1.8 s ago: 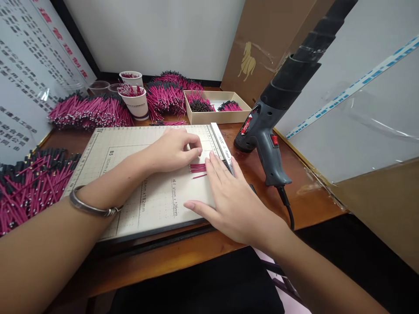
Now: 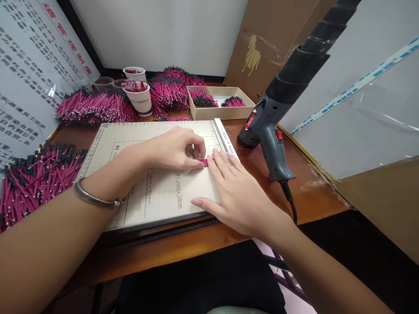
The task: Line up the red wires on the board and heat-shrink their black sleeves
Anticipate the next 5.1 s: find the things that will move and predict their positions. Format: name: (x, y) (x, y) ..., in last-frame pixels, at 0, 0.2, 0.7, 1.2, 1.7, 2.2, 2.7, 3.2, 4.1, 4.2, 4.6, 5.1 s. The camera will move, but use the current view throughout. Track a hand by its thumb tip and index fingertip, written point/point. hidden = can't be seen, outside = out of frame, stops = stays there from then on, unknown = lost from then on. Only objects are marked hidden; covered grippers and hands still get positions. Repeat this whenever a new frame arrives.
left hand: (203, 164)/(198, 162) (205, 164)/(198, 163) (205, 158)/(195, 161) (204, 162)/(201, 142) (206, 164)/(203, 135) (205, 152)/(201, 136) (202, 159)/(199, 130) (201, 163)/(201, 127) (200, 162)/(204, 127) (200, 160)/(204, 127) (200, 159)/(205, 128) (199, 159)/(202, 123)

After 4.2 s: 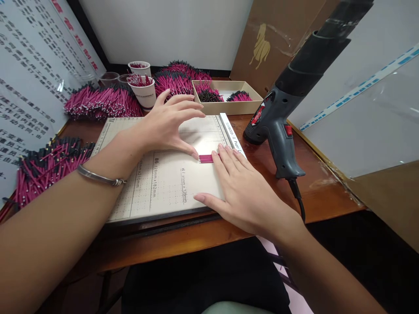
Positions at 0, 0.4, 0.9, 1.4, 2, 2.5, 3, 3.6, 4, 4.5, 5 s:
left hand: (204, 155)/(209, 121) (205, 154)/(210, 122) (203, 154)/(207, 117) (205, 150)/(204, 113) (204, 159)/(211, 119) (208, 161)/(212, 122) (206, 160)/(209, 122) (206, 164)/(212, 126) (206, 162)/(210, 125) (205, 161)/(209, 125) (212, 165)/(215, 133)

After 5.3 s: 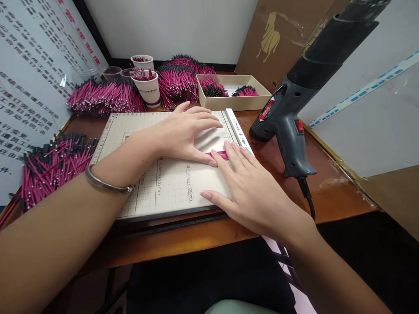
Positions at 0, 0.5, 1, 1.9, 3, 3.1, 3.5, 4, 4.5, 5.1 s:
left hand: (220, 164)/(222, 131) (209, 157)/(211, 125) (218, 147)/(221, 151) (213, 152)/(211, 137) (212, 155)/(209, 127) (211, 157)/(209, 127) (210, 158)/(211, 126) (211, 159)/(212, 126) (216, 158)/(214, 126) (216, 158)/(215, 124)

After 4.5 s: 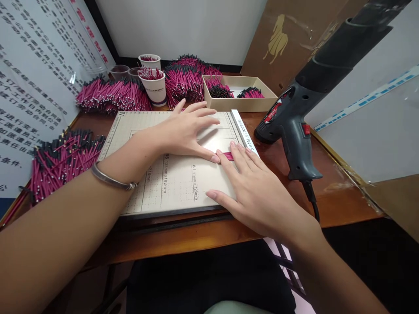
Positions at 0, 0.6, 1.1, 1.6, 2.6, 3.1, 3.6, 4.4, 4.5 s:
bunch of red wires with black sleeves: (227, 156) (226, 156) (227, 156) (226, 156) (227, 156) (227, 156) (229, 156) (236, 157) (238, 155)
left hand: (221, 159)/(219, 127) (221, 158)/(220, 125) (223, 158)/(221, 125) (221, 155)/(219, 120) (220, 156)/(218, 121) (234, 142)/(231, 126) (257, 180)/(231, 149) (281, 195)/(240, 154) (281, 195)/(242, 154)
right hand: (200, 192)/(215, 152) (199, 192)/(216, 151) (199, 193)/(215, 152) (199, 192)/(215, 152) (199, 193)/(215, 152) (199, 191)/(216, 152) (218, 184)/(215, 150) (240, 124)/(225, 110) (240, 128)/(225, 117)

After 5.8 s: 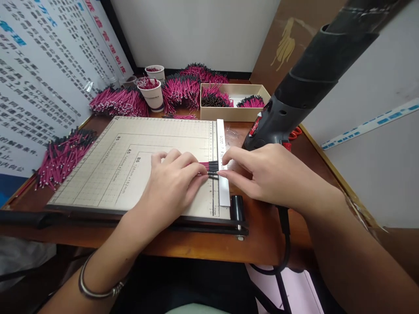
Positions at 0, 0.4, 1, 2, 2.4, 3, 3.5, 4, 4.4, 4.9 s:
single red wire with black sleeve: (198, 175) (173, 189) (172, 193) (173, 193) (172, 195) stops
left hand: (205, 170)/(203, 176) (180, 186)/(179, 191) (173, 192)/(178, 196) (183, 193)/(182, 199) (185, 193)/(182, 198) (185, 192)/(181, 196) (185, 193)/(180, 198) (185, 195)/(180, 199) (186, 194)/(182, 198) (205, 171)/(204, 176)
right hand: (219, 170)/(227, 169) (205, 213)/(213, 200) (196, 194)/(200, 196) (201, 225)/(204, 200) (206, 239)/(198, 200) (206, 240)/(199, 200) (206, 240)/(199, 202) (208, 238)/(219, 206) (210, 217)/(225, 203) (211, 210)/(225, 198)

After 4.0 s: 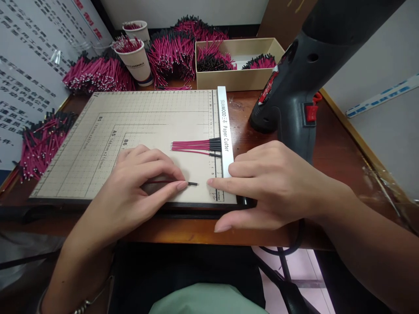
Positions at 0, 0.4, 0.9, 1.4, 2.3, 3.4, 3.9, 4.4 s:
bunch of red wires with black sleeves: (196, 145) (196, 145) (196, 145) (196, 145) (196, 145) (185, 138) (184, 138) (181, 137)
single red wire with black sleeve: (196, 152) (196, 152) (199, 152) (164, 169) (171, 170) stops
left hand: (184, 180)/(179, 184) (184, 179)/(181, 183) (206, 151)/(205, 158) (178, 168)/(175, 175) (185, 169)/(181, 174) (191, 138)/(185, 146) (191, 142)/(187, 148) outside
right hand: (213, 230)/(224, 190) (214, 205)/(232, 187) (215, 196)/(231, 182) (209, 217)/(201, 176) (211, 219)/(202, 176) (209, 192)/(219, 169) (208, 189)/(211, 164) (209, 189)/(213, 163)

